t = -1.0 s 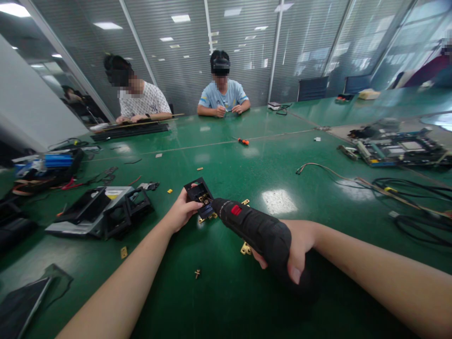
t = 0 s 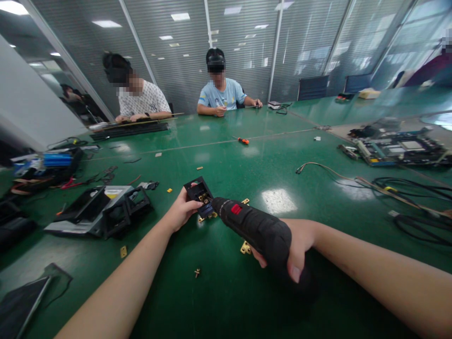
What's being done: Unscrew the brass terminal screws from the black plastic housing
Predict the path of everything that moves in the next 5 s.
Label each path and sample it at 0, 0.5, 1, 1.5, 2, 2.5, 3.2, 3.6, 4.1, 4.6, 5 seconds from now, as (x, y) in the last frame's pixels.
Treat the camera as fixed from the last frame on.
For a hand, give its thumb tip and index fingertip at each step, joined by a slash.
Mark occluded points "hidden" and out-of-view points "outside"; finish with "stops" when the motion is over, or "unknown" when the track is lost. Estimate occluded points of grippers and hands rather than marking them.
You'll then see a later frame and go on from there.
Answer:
right hand: (298, 292)/(263, 265) (300, 293)/(263, 266) (303, 290)/(250, 259) (304, 288)/(254, 264) (305, 287)/(249, 258) (304, 289)/(254, 263) (304, 289)/(251, 261) (304, 289)/(251, 261) (304, 290)/(252, 261) (305, 291)/(253, 263) (305, 291)/(259, 268)

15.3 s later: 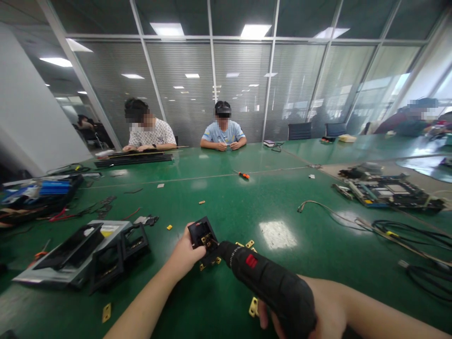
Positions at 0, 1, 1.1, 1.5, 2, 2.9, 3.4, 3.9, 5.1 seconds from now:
black cordless drill: hidden (278, 260) (278, 255) (281, 250) (280, 267) (282, 252) (282, 254) (277, 255) (273, 259)
left hand: (204, 247)/(203, 227) (208, 247)/(202, 218) (209, 250)/(203, 220) (211, 255)/(205, 222) (201, 236)/(204, 222) (204, 229)/(202, 243) stops

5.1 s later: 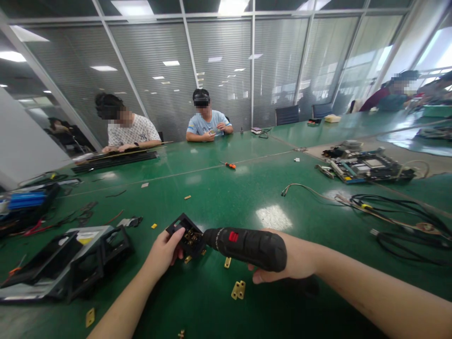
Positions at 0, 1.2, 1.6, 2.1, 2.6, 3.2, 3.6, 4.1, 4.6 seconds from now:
right hand: (256, 288)/(253, 269) (256, 286)/(265, 272) (256, 283)/(268, 271) (256, 281)/(262, 270) (257, 279)/(263, 272) (256, 281)/(254, 268) (255, 284)/(255, 270) (253, 284)/(250, 268) (255, 285)/(237, 261)

